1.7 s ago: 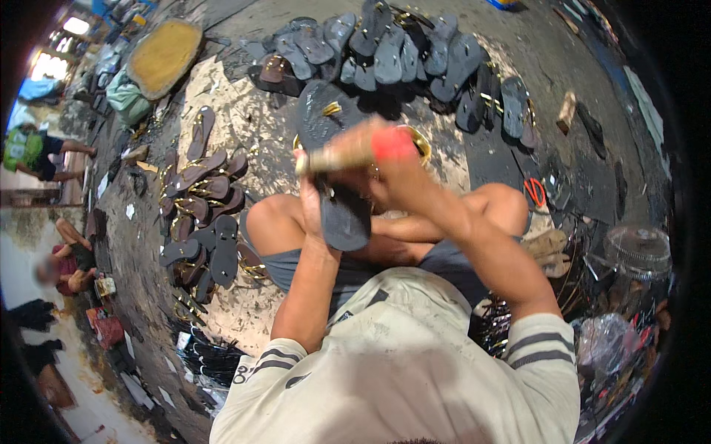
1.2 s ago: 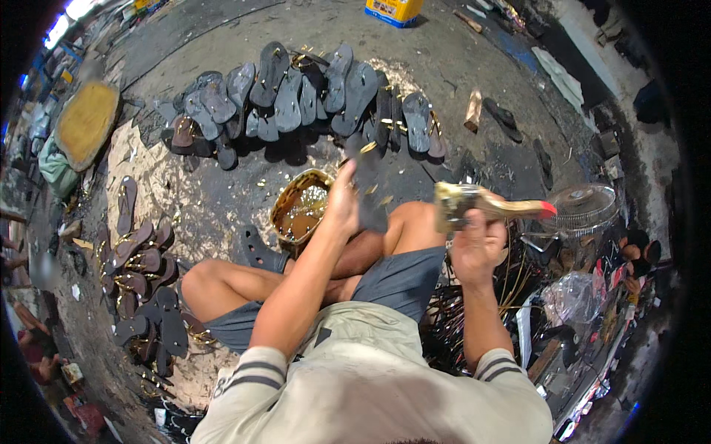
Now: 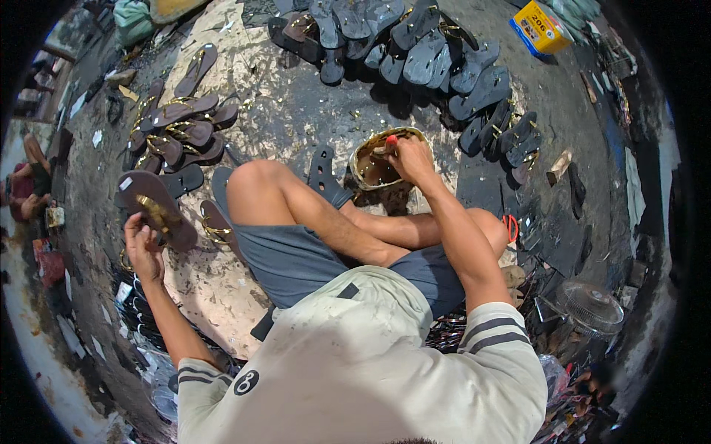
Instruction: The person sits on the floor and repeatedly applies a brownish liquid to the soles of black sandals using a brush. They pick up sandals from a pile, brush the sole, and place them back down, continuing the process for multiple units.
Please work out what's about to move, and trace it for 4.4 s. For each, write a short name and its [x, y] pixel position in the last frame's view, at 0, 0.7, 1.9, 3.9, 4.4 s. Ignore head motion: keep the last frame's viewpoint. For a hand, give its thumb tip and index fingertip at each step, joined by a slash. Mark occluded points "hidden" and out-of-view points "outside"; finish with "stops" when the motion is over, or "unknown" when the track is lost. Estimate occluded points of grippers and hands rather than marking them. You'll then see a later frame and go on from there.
wooden brush with red-tipped handle: [386, 148] [525, 135] [388, 123] [386, 130] [560, 244]
black-soled brown sandal with gold straps: [158, 210] [215, 191] [306, 213] [346, 175] [484, 144]
left hand: [141, 229]/[137, 216] [234, 207]/[213, 162] [246, 180]/[292, 151] [310, 148]/[351, 140] [477, 107]/[475, 119]
right hand: [389, 155]/[391, 147] [509, 130]/[501, 120] [344, 150]/[349, 130] [349, 190]/[345, 167] [541, 237]/[551, 224]

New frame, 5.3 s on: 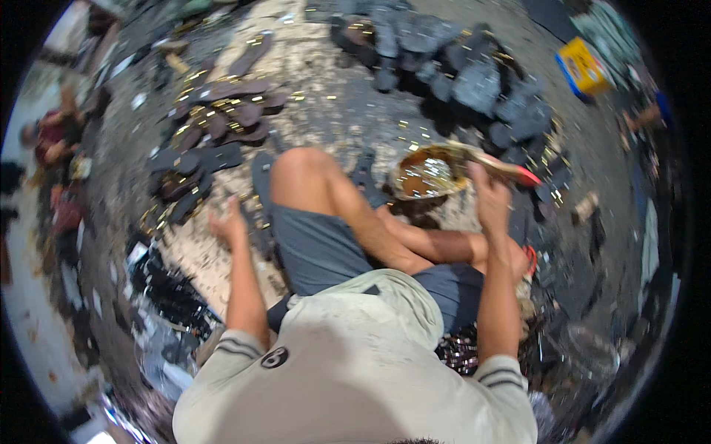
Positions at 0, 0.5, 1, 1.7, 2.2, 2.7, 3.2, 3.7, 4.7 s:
wooden brush with red-tipped handle: [494, 165] [486, 155] [573, 174] [429, 129] [438, 161] [497, 181] [425, 209] [434, 127] [525, 213]
black-soled brown sandal with gold straps: [259, 228] [276, 200] [294, 168] [388, 215] [359, 255] [364, 181] [399, 147] [431, 182] [376, 102]
left hand: [237, 198]/[215, 204] [252, 193]/[251, 178] [290, 178]/[282, 140] [306, 166]/[361, 146] [294, 213]/[364, 212] [325, 167]/[366, 165] [333, 125]/[390, 118] [360, 137]/[409, 141] [370, 109]/[376, 107]
right hand: [473, 168]/[474, 163] [466, 169]/[472, 161] [558, 161]/[551, 147] [384, 164]/[397, 141] [429, 173]/[436, 168] [491, 185]/[497, 181] [394, 214]/[401, 194] [390, 188]/[393, 167] [510, 210]/[510, 200]

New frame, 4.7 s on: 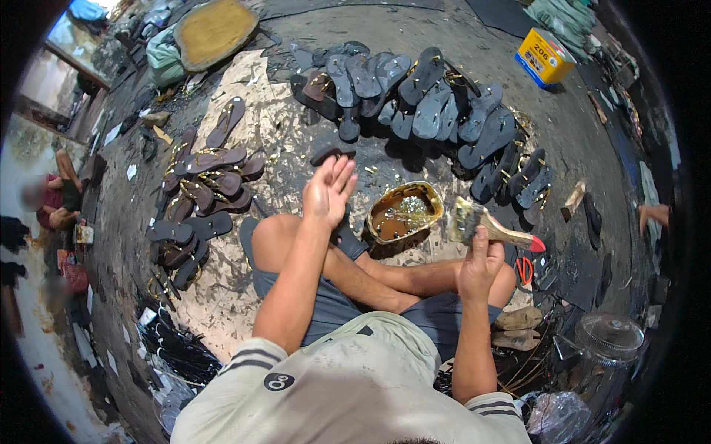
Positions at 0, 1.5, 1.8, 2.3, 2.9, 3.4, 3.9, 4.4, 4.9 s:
wooden brush with red-tipped handle: [495, 229] [508, 214] [514, 219] [404, 200] [515, 188] [372, 196] [386, 215] [401, 198] [498, 186]
black sandal with gold straps: [248, 241] [248, 241] [248, 241] [222, 248] [254, 270] [330, 284] [336, 279] [331, 310] [323, 217]
left hand: [329, 166]/[336, 161] [304, 94]/[304, 92] [238, 180]/[233, 174] [233, 258]/[211, 244] [240, 249]/[229, 229] [282, 242]/[324, 222] [289, 238]/[336, 220] [286, 288]/[336, 273] [291, 209]/[339, 203]
right hand: [479, 230]/[478, 219] [500, 218]/[498, 216] [507, 222]/[506, 218] [406, 212]/[410, 202] [498, 198]/[497, 192] [337, 219]/[343, 200] [346, 239]/[347, 217] [402, 212]/[406, 203] [471, 197]/[472, 191]

